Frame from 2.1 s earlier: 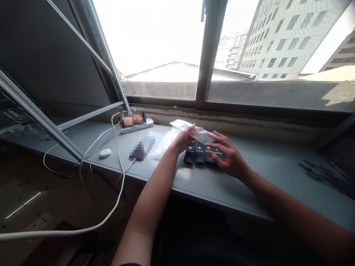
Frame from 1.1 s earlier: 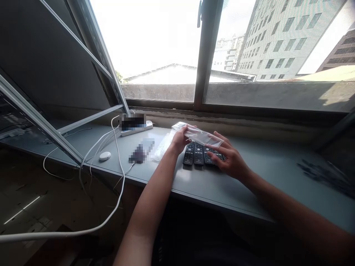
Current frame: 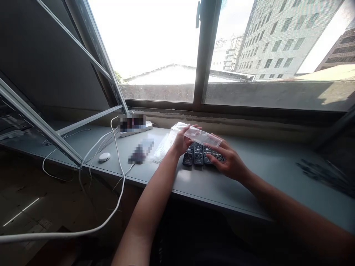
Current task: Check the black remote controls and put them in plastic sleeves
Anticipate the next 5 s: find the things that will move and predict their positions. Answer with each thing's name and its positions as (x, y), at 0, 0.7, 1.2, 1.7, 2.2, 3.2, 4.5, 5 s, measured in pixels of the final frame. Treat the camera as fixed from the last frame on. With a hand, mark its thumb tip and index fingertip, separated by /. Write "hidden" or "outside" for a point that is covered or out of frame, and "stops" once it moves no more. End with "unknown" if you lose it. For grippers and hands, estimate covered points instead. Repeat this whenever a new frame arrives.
black remote control: hidden (224, 144) (223, 152) (227, 154) (228, 145) (224, 144) (226, 148) (230, 147)
clear plastic sleeve: (198, 135) (191, 133) (183, 129) stops
left hand: (190, 125)/(198, 126) (197, 132)/(196, 129) (183, 126)/(182, 124) (185, 126)/(184, 123) stops
right hand: (208, 156)/(202, 145) (207, 157)/(203, 141) (224, 148)/(224, 144) (223, 151)/(225, 146) (227, 138)/(223, 140) (227, 139)/(216, 138) stops

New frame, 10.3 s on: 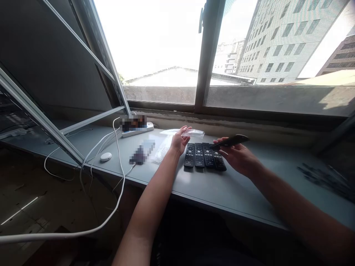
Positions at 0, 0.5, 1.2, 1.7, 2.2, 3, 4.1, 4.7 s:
black remote control: (229, 142) (229, 141) (226, 143) (224, 147) (225, 144) (226, 149) stops
right hand: (222, 147)/(223, 140) (222, 147)/(222, 140) (228, 140)/(218, 137) (227, 140)/(220, 141) (226, 139)/(218, 140) (224, 142)/(217, 141) (227, 143)/(217, 139) (228, 142)/(217, 140)

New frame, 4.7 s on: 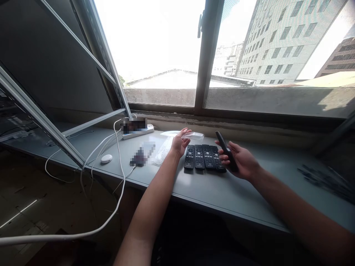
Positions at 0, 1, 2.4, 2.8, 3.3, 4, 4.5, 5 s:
right hand: (228, 144)/(217, 141) (228, 144)/(217, 141) (225, 145)/(215, 145) (226, 145)/(216, 144) (227, 143)/(218, 142) (227, 145)/(217, 142) (228, 143)/(217, 144) (222, 149)/(215, 144)

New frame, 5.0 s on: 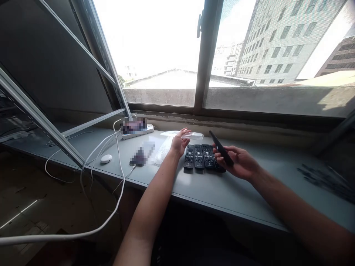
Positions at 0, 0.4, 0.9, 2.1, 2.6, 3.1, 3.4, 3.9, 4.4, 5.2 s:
right hand: (222, 149)/(215, 143) (220, 148)/(221, 143) (219, 150)/(223, 145) (225, 145)/(218, 144) stops

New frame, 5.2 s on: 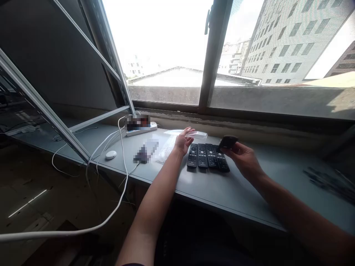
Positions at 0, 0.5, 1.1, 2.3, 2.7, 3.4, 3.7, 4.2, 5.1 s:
black remote control: (227, 143) (224, 144) (217, 144) (214, 146) (210, 142) (210, 139) (212, 137) (212, 137) (204, 141)
clear plastic sleeve: (188, 134) (185, 132) (183, 132) (191, 133) (185, 128) (194, 125) (199, 126) (203, 130) (193, 133)
left hand: (190, 129)/(190, 127) (186, 127)/(187, 126) (182, 128)/(182, 126) (208, 134)/(210, 133) (199, 126)/(199, 126) (207, 132)/(207, 134) (206, 132)/(201, 139) (211, 139)/(206, 144) (196, 125)/(199, 127)
right hand: (221, 149)/(222, 143) (225, 144)/(224, 143) (220, 150)/(218, 147) (217, 151)/(216, 146) (218, 149)/(217, 151) (217, 150)/(216, 149) (219, 148)/(219, 149) (219, 148)/(219, 149) (216, 155)/(213, 145)

